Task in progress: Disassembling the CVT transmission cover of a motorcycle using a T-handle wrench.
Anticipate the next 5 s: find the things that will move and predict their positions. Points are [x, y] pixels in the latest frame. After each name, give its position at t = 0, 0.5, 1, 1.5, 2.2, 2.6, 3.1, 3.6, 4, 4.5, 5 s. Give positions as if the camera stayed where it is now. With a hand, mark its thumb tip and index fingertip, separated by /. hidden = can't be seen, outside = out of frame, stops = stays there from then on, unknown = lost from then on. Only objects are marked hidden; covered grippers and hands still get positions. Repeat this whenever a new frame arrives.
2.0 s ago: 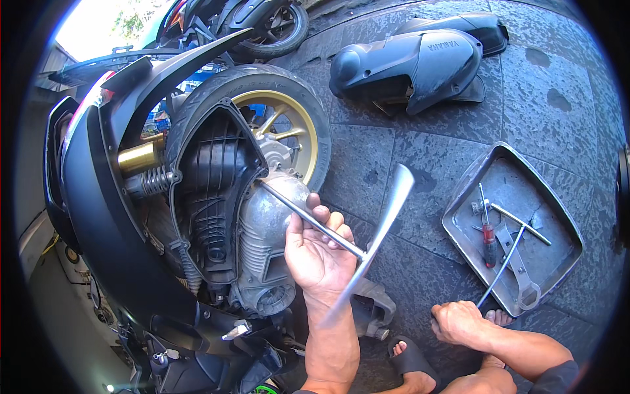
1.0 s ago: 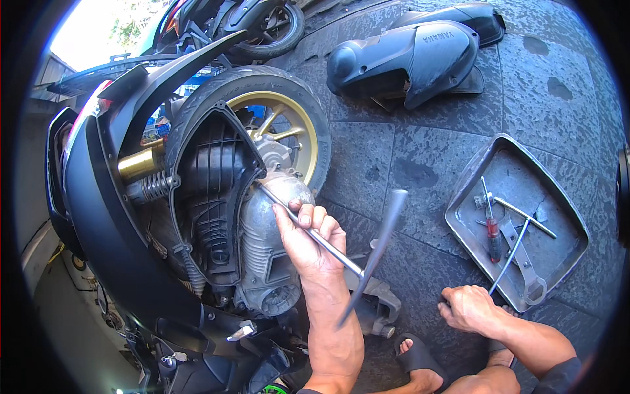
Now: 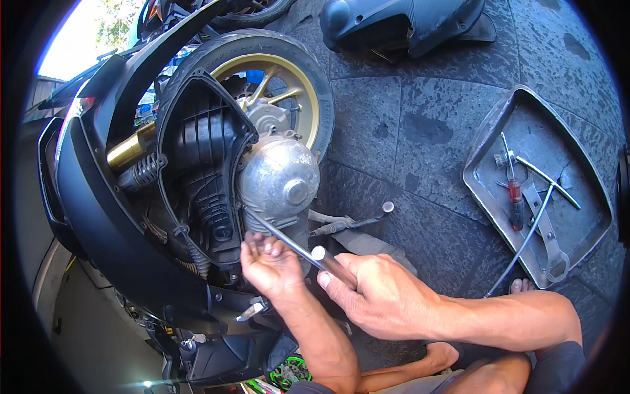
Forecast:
steel T-handle wrench: [298, 249] [294, 251] [295, 267] [298, 263] [308, 265] [317, 270] [304, 262] [300, 259] [304, 264] [307, 268] [302, 266]
left hand: [243, 241]/[253, 233] [235, 248]/[242, 242] [237, 249]/[240, 239] [277, 283]/[272, 241] [294, 245]/[322, 253] [300, 246]/[318, 256] [281, 231]/[300, 240] [301, 253]/[322, 260] [300, 249]/[318, 257] [285, 247]/[299, 247] [264, 236]/[283, 235]
right hand: [327, 280]/[344, 285] [311, 270]/[333, 283] [319, 294]/[330, 298] [317, 277]/[314, 285] [354, 317]/[332, 301] [471, 277]/[475, 273] [331, 342]/[315, 298] [373, 289]/[363, 272] [371, 309]/[354, 277] [436, 310]/[440, 303] [436, 320]/[442, 308]

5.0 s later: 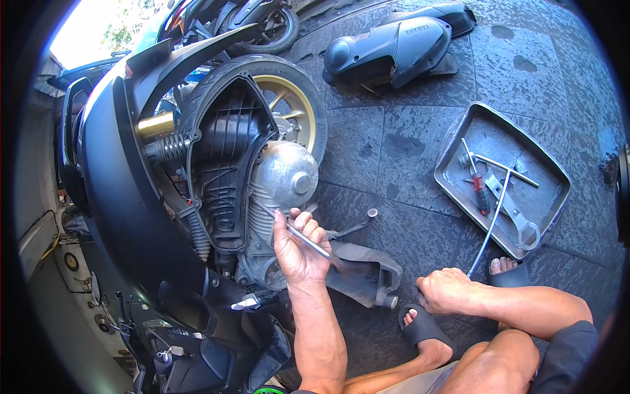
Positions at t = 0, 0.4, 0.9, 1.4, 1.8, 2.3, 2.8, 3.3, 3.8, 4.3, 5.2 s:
steel T-handle wrench: [307, 240] [308, 253] [325, 260] [313, 271] [307, 270] [300, 283] [291, 273] [312, 267] [318, 266] [322, 272] [306, 276]
left hand: [275, 212]/[293, 210] [266, 216]/[284, 219] [277, 231]/[299, 235] [249, 255]/[259, 246] [233, 253]/[237, 254] [238, 258]/[240, 254] [262, 315]/[285, 313] [310, 262]/[325, 269] [317, 260]/[332, 266] [307, 262]/[323, 268] [309, 272]/[324, 277]
right hand: [427, 300]/[431, 291] [424, 298]/[429, 288] [413, 294]/[416, 273] [334, 284]/[335, 283] [326, 282]/[327, 284] [308, 296]/[306, 295] [321, 285]/[318, 275] [367, 291]/[349, 265] [370, 300]/[354, 277] [371, 298]/[364, 275] [357, 314]/[331, 283]

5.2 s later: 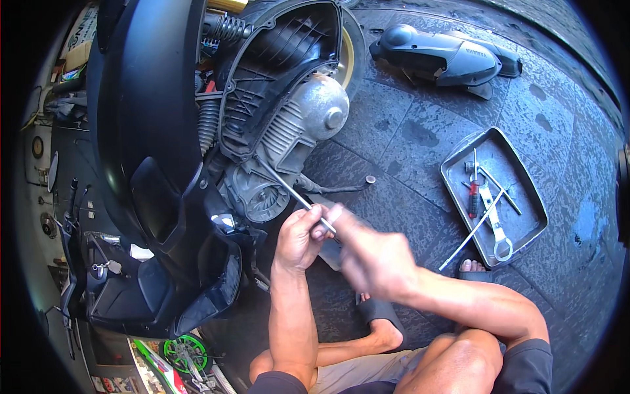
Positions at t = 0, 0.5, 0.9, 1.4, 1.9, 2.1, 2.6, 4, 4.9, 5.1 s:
steel T-handle wrench: [310, 207] [307, 220] [314, 212] [310, 212] [310, 211] [310, 218] [311, 217] [341, 241] [333, 212] [328, 215]
left hand: [312, 205]/[325, 215] [302, 203]/[315, 211] [303, 198]/[317, 209] [305, 201]/[319, 213] [303, 193]/[319, 203] [298, 194]/[313, 205] [292, 192]/[309, 202] [298, 201]/[318, 210] [404, 220]/[383, 190] [411, 224]/[393, 202]
right hand: [352, 261]/[339, 219] [353, 257]/[348, 214] [345, 234]/[338, 214] [350, 272]/[334, 239] [346, 266]/[331, 223] [353, 255]/[350, 214] [349, 270]/[338, 236] [382, 279]/[385, 269] [355, 251]/[346, 255] [346, 244]/[339, 250]

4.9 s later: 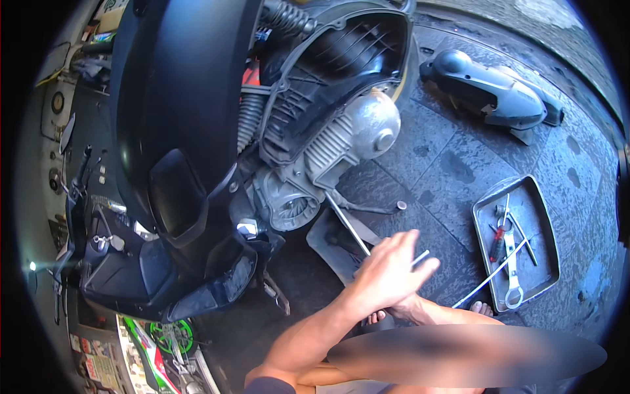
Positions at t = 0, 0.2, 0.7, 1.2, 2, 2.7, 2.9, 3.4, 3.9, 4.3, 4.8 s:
steel T-handle wrench: [359, 242] [355, 246] [385, 255] [453, 238] [533, 199] stops
silver CVT cover: [327, 156] [327, 156] [327, 156] [327, 156] [327, 156] [327, 156] [327, 156] [327, 156] [316, 172] [332, 196] [360, 240]
black air filter housing: [333, 81] [333, 81] [333, 81] [333, 81] [333, 81] [333, 81] [330, 95] [302, 97] [302, 98] [301, 99] [313, 103]
left hand: [428, 260]/[412, 225] [435, 266]/[418, 238] [353, 210]/[343, 224] [350, 213]/[350, 223] [343, 365]/[343, 365] [368, 348]/[369, 350] [365, 318]/[367, 321] [363, 278]/[369, 281] [307, 182]/[323, 164] [328, 217]/[343, 195] [333, 268]/[357, 240]
right hand: [371, 280]/[360, 282] [363, 273]/[354, 276] [397, 272]/[387, 275] [461, 264]/[462, 259] [537, 275]/[541, 254] [382, 132]/[386, 132] [363, 112]/[361, 123] [345, 91]/[351, 100] [348, 96]/[342, 102] [346, 92]/[351, 102] [446, 138]/[444, 146]

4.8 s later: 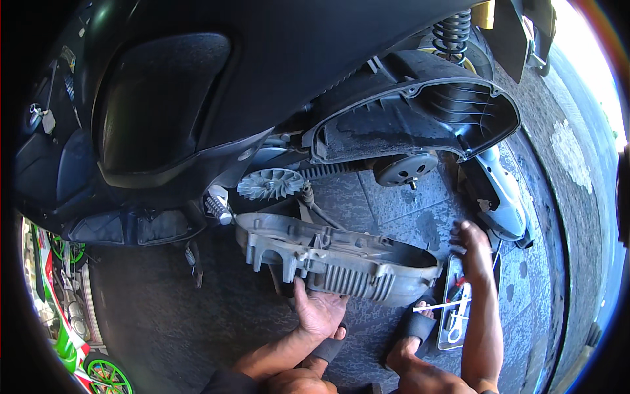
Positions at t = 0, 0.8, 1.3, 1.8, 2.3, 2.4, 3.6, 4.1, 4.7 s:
silver CVT cover: [335, 264] [330, 261] [332, 261] [329, 256] [355, 278] [375, 283] [526, 301] [518, 303] [520, 298]
left hand: [293, 278]/[329, 260] [307, 277]/[325, 272] [301, 276]/[324, 270] [307, 277]/[324, 273] [309, 287]/[314, 293] [306, 283]/[308, 289] [352, 298]/[353, 291] [353, 273]/[350, 264] [349, 259]/[345, 253]
right hand: [462, 223]/[450, 223] [411, 271]/[402, 258] [405, 270]/[403, 256] [341, 294]/[357, 280] [380, 286]/[400, 285] [401, 286]/[418, 284] [544, 306]/[533, 304] [535, 312]/[524, 307] [536, 301]/[536, 301]

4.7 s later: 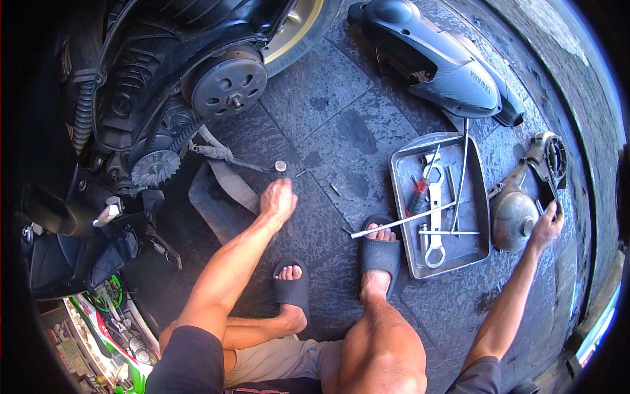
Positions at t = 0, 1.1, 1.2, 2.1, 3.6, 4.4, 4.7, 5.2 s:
cut-open gray plastic jug: [222, 202] [222, 202] [222, 202] [223, 255] [211, 262] stops
long cover bolt: [302, 172] [251, 202] [241, 210] hidden hidden hidden hidden hidden
left hand: [287, 193]/[283, 188] [252, 205]/[246, 202] [237, 212]/[229, 205] [208, 274]/[201, 276] [247, 343]/[251, 320] [246, 339]/[247, 315] [250, 372]/[253, 349] [297, 290]/[304, 275]
right hand: [550, 202]/[551, 200] [341, 190]/[340, 184] [322, 196]/[324, 189] [363, 256]/[363, 253] [223, 377]/[223, 364] [247, 383]/[244, 368] outside [231, 387]/[234, 376]

